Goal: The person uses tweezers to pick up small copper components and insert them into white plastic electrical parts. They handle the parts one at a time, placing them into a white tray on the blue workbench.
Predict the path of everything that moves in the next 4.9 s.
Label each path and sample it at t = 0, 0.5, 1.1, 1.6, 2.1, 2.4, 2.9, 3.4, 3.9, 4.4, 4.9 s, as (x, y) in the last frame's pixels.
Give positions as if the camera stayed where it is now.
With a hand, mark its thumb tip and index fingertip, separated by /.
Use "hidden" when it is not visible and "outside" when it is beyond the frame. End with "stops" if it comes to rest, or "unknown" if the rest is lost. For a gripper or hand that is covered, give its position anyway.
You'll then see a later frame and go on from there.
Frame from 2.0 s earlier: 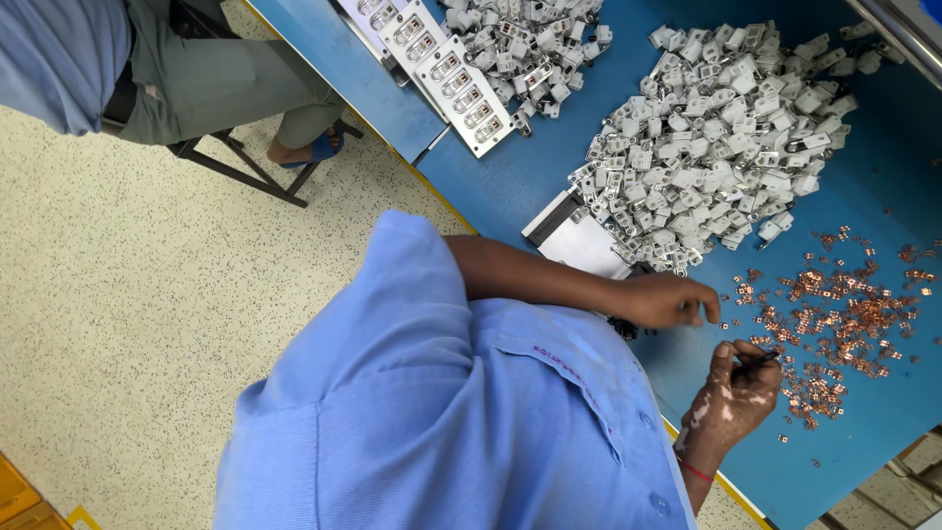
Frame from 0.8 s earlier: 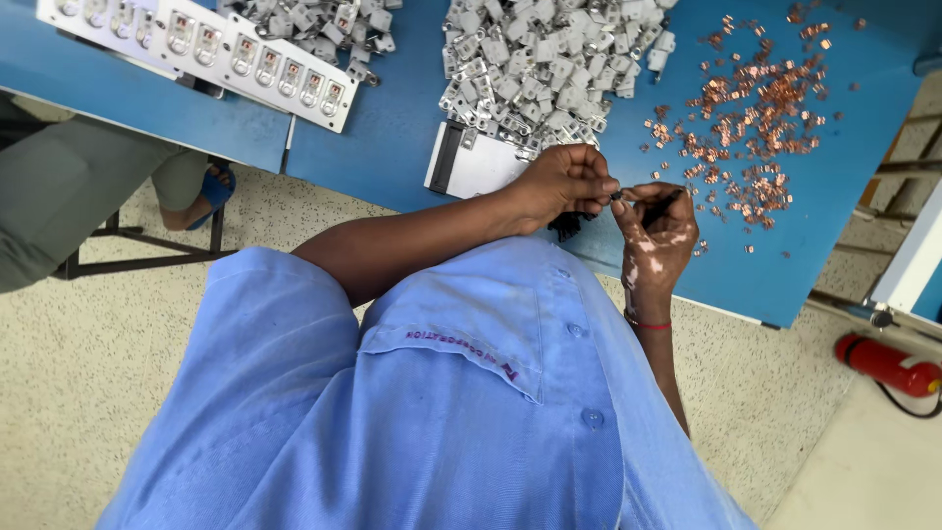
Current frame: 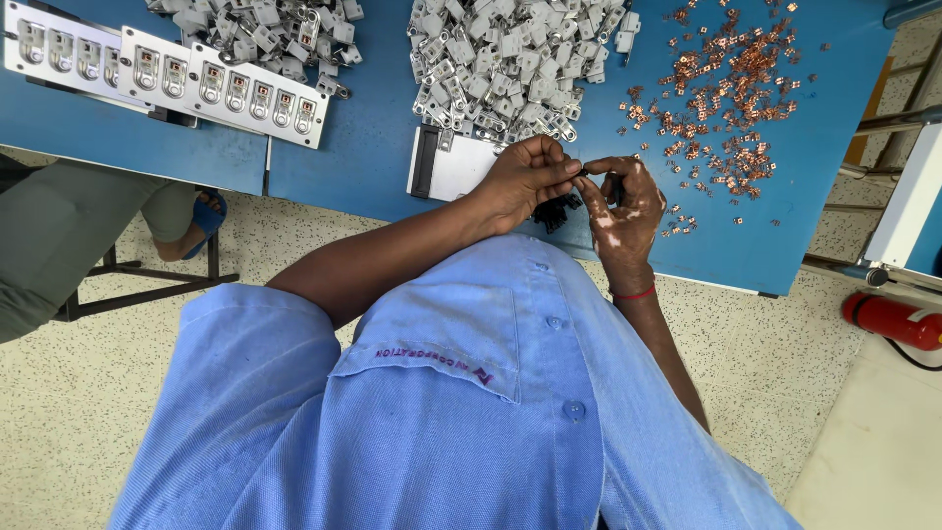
black tweezers: (614, 190) (598, 194) (627, 168) (663, 151) (657, 152) (631, 164) (697, 146) (653, 125) (657, 160) (635, 162) (636, 154)
left hand: (572, 165)/(560, 162) (488, 97)/(473, 77) (578, 167)/(579, 144) (586, 171)/(589, 150) (588, 176)/(592, 154) (578, 175)/(587, 155) outside (566, 174)/(579, 168) (579, 175)/(591, 166) (594, 152)/(586, 149) (532, 92)/(545, 84)
right hand: (575, 178)/(593, 171) (586, 187)/(600, 191) (599, 159)/(604, 154) (677, 152)/(679, 142) (666, 153)/(667, 145) (631, 164)/(628, 162) (686, 148)/(673, 148) (639, 132)/(647, 136) (631, 165)/(637, 160) (597, 162)/(616, 139) (613, 153)/(628, 151)

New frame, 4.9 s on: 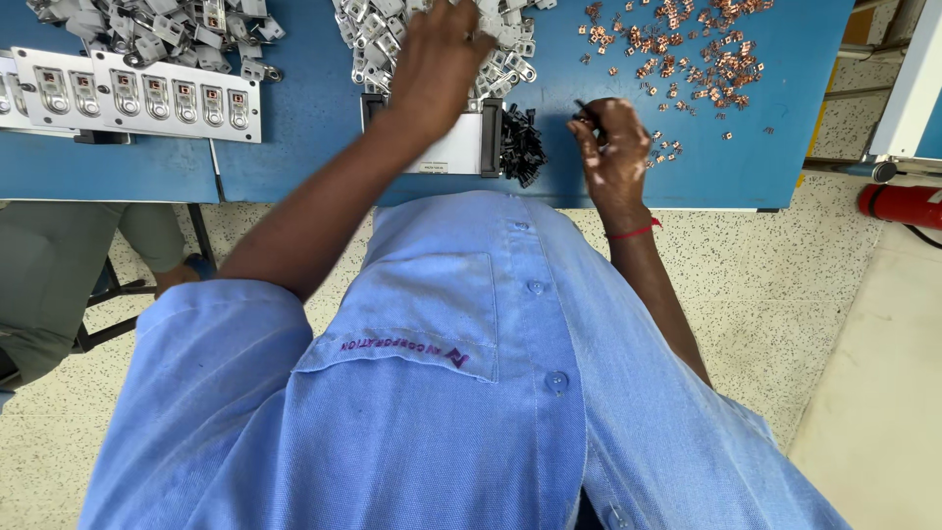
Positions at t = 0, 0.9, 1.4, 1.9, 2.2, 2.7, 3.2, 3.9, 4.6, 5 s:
black tweezers: (592, 119) (598, 109) (604, 109) (655, 101) (605, 127) (613, 54) (626, 82) (609, 114) (581, 138) (583, 193)
small black plastic pin: hidden hidden hidden hidden hidden hidden hidden (564, 121) (547, 155) hidden
left hand: (476, 64)/(488, 55) (560, 130)/(565, 108) (562, 130)/(567, 107) (567, 132)/(576, 108) (561, 134)/(572, 115) outside (524, 171)/(544, 167) (557, 133)/(568, 107) (541, 160)/(541, 131) (518, 148)/(514, 115)
right hand: (568, 121)/(583, 118) (580, 106)/(586, 94) (577, 108)/(593, 95) (654, 103)/(657, 96) (605, 121)/(602, 119) (607, 63)/(617, 57) (606, 85)/(617, 87) (568, 130)/(593, 118) (546, 167)/(568, 141) (560, 192)/(570, 180)

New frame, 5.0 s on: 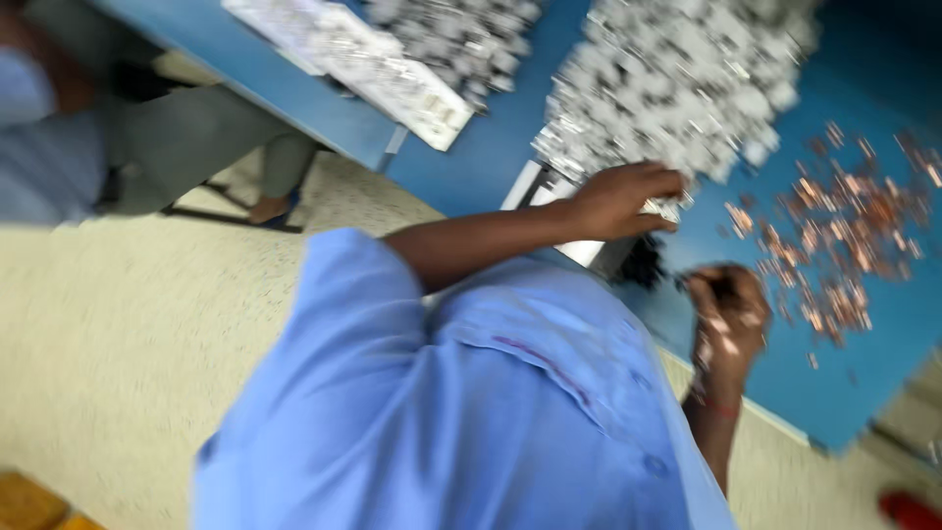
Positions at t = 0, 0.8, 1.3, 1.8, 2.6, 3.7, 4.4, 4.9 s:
black tweezers: (717, 289) (700, 295) (696, 279) (765, 245) (812, 253) (764, 268) (735, 265) (740, 258)
white plastic housing: (662, 208) (664, 284) (656, 261) (665, 222) hidden hidden hidden hidden
left hand: (665, 228)/(674, 200) (663, 302)/(661, 289) (659, 282)/(669, 263) (672, 241)/(682, 222) (480, 20)/(467, 19) (703, 244)/(714, 225) (650, 145)/(667, 129) (635, 157)/(643, 146)
right hand: (694, 280)/(709, 272) (681, 282)/(691, 297) (686, 278)/(686, 276) (779, 255)/(786, 247) (793, 247)/(804, 247) (716, 247)/(744, 235) (711, 239)/(720, 245) (717, 234)/(728, 241)

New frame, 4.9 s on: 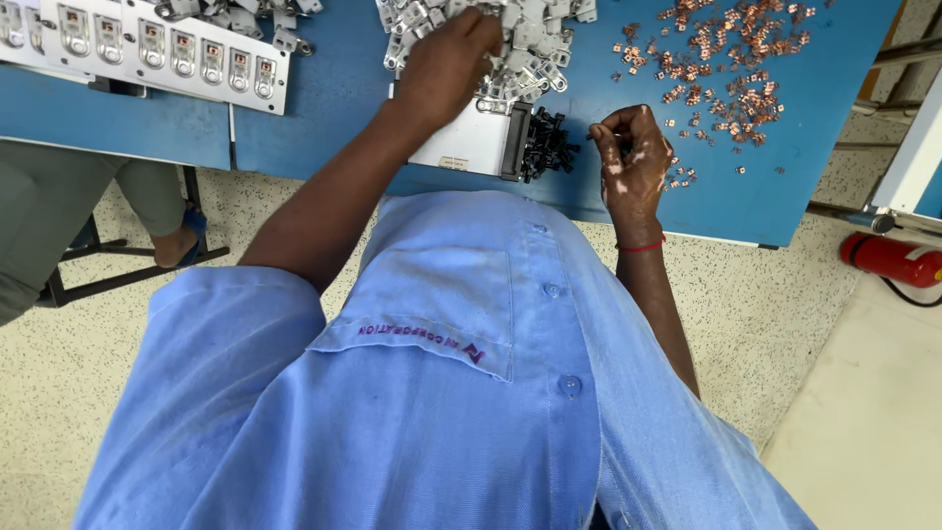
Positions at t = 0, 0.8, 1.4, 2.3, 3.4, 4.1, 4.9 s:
black tweezers: (624, 144) (616, 136) (648, 114) (679, 140) (687, 121) (643, 123) (629, 135)
white plastic housing: hidden (572, 121) (577, 116) (500, 92) hidden hidden hidden
left hand: (489, 63)/(493, 47) (575, 135)/(583, 117) (577, 128)/(585, 104) (495, 102)/(504, 81) (578, 134)/(591, 124) (583, 134)/(584, 119) (447, 76)/(424, 54)
right hand: (596, 125)/(608, 130) (582, 121)/(591, 114) (650, 105)/(650, 86) (680, 136)/(676, 130) (661, 125)/(663, 124) (599, 133)/(625, 118) (613, 116)/(626, 125)

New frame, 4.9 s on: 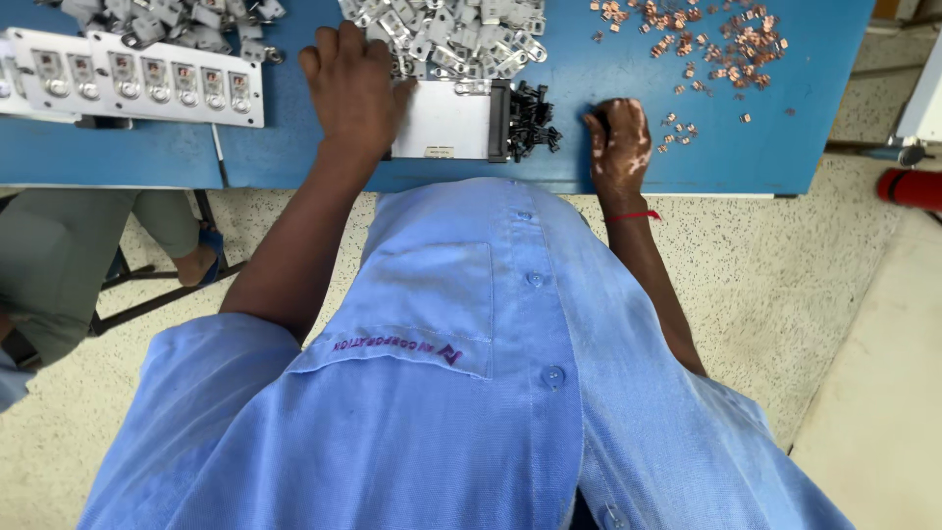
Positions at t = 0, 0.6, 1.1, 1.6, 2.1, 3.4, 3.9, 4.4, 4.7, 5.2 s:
black tweezers: (602, 121) (620, 97) (590, 105) (589, 101) (620, 92) (648, 155) (638, 205) (590, 215) (580, 198) (584, 183)
white plastic housing: hidden (413, 84) (542, 108) (550, 101) (556, 113) hidden hidden hidden hidden hidden
left hand: (409, 83)/(382, 64) (419, 92)/(411, 74) (539, 126)/(538, 104) (547, 110)/(547, 89) (554, 123)/(554, 103) (549, 171)/(544, 169) (548, 220)/(560, 216) (567, 206)/(575, 192) (551, 195)/(550, 178) (387, 66)/(386, 32)
right hand: (583, 104)/(598, 111) (602, 86)/(606, 93) (565, 93)/(570, 83) (579, 94)/(561, 76) (628, 93)/(625, 86) (656, 154)/(645, 160) (612, 209)/(623, 205) (555, 213)/(567, 210) (546, 203)/(560, 196) (566, 174)/(578, 184)

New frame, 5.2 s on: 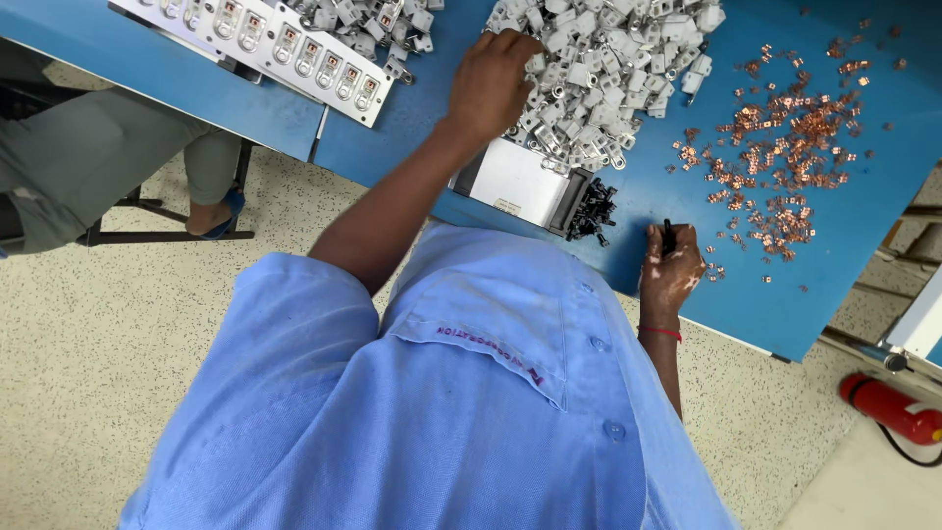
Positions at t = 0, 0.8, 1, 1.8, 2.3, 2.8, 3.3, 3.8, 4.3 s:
black tweezers: (668, 238) (668, 222) (675, 216) (732, 187) (688, 183) (810, 243) (772, 228) (716, 199) (696, 201)
white plastic housing: hidden (528, 73) (573, 121) (631, 177) (619, 176) hidden hidden hidden hidden
left hand: (529, 84)/(542, 55) (535, 73)/(533, 60) (577, 135)/(578, 119) (640, 199)/(652, 180) (627, 197)/(640, 175) outside (634, 218)/(647, 211) (662, 187)/(669, 181) (649, 186)/(647, 184)
right hand: (652, 226)/(661, 238) (657, 215)/(667, 217) (665, 207)/(672, 205) (729, 185)/(728, 180) (694, 191)/(690, 178) (797, 233)/(793, 231) (757, 219)/(753, 218) (681, 193)/(699, 191) (658, 196)/(681, 187)

